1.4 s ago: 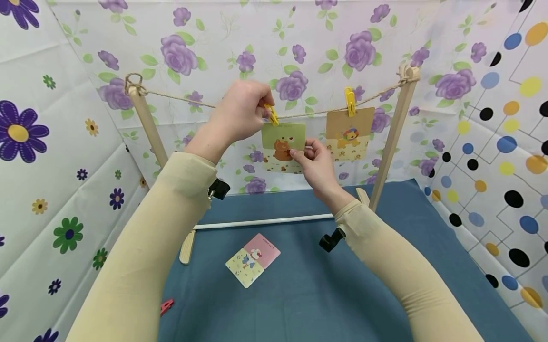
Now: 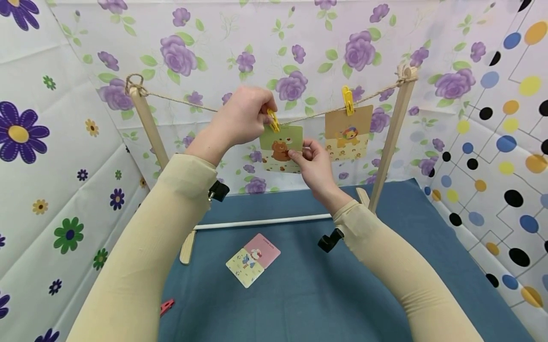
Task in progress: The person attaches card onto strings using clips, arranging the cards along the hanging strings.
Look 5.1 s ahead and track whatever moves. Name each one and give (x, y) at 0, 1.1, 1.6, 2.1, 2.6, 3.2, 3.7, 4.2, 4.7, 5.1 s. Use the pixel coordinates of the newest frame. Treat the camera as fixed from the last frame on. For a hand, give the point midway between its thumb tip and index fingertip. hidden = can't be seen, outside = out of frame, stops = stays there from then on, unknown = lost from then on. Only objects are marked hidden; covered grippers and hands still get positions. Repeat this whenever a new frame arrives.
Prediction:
left hand: (269, 118) (271, 118) (272, 118) (272, 118) (278, 116) (279, 102) (277, 102) (276, 104) (272, 106) (270, 106)
right hand: (288, 149) (287, 150) (288, 150) (288, 150) (288, 149) (295, 152) (294, 159) (294, 162) (294, 164) (294, 167)

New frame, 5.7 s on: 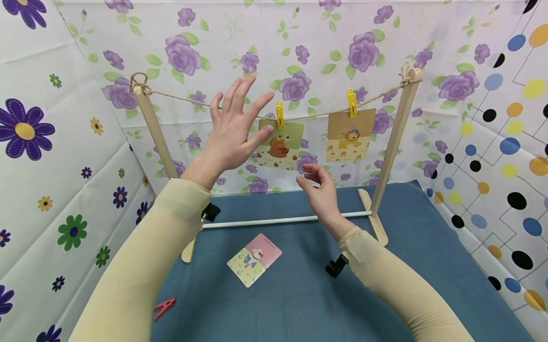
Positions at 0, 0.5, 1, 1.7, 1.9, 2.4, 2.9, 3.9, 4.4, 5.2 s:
left hand: (270, 112) (263, 115) (257, 119) unknown
right hand: (297, 171) (295, 176) (294, 179) (292, 183) (292, 185) (290, 189) (291, 191) (284, 206) (278, 216) (271, 229)

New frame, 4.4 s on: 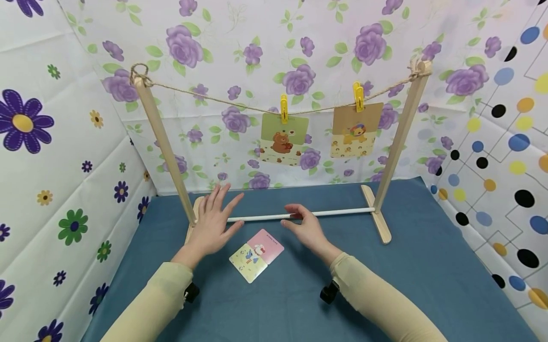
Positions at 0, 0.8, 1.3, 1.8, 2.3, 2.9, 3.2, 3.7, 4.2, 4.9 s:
left hand: (242, 207) (242, 224) unknown
right hand: (280, 213) (273, 225) (270, 231) (269, 236) (266, 241) (265, 245) stops

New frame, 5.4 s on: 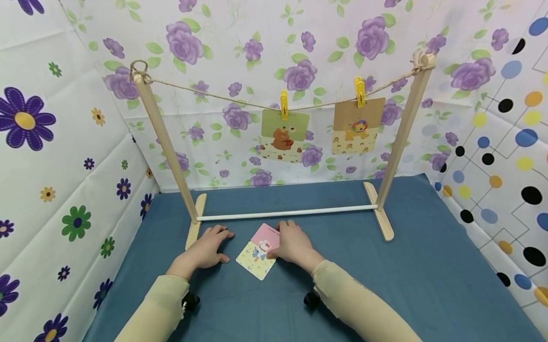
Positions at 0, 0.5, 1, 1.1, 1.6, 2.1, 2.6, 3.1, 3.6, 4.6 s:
pink and yellow cartoon card: (261, 252) (266, 251) (267, 247) (267, 246) (267, 244) (269, 244) (270, 243) (271, 239) (276, 234) (279, 231)
right hand: (269, 240) (270, 237) (272, 228) (273, 227) (273, 233) (277, 232) (277, 232) (280, 231) (285, 224) (288, 222)

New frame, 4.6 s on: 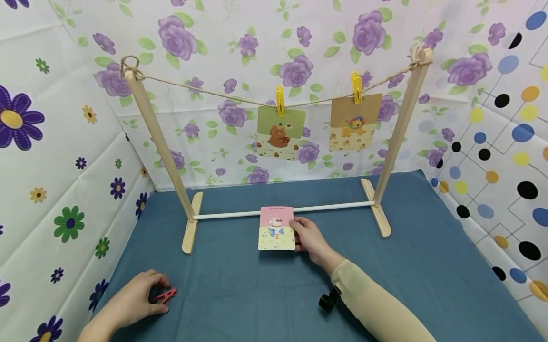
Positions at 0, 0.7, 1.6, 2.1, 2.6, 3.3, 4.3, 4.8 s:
pink and yellow cartoon card: (277, 229) (275, 229) (277, 229) (277, 228) (277, 228) (275, 228) (274, 223) (273, 218)
red clothespin: (165, 296) (165, 297) (166, 289) (167, 285) (171, 275) (179, 264) (189, 250) (192, 238)
left hand: (172, 295) (167, 299) (167, 288) (168, 281) (170, 273) (177, 263) (187, 248) (190, 237)

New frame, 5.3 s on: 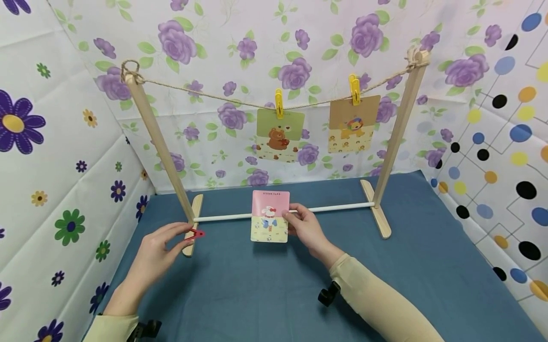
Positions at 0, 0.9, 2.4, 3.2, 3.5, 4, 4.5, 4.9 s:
pink and yellow cartoon card: (270, 217) (257, 204) (235, 175) (227, 162) (224, 158) (224, 150) (221, 146) (219, 146)
red clothespin: (196, 234) (193, 190) (197, 135) (196, 108) (194, 91) (194, 80) (192, 82) (193, 88)
left hand: (192, 234) (189, 190) (191, 131) (190, 97) (189, 80) (186, 71) (183, 70) (187, 78)
right hand: (279, 209) (268, 197) (247, 169) (240, 156) (238, 152) (238, 146) (235, 142) (233, 142)

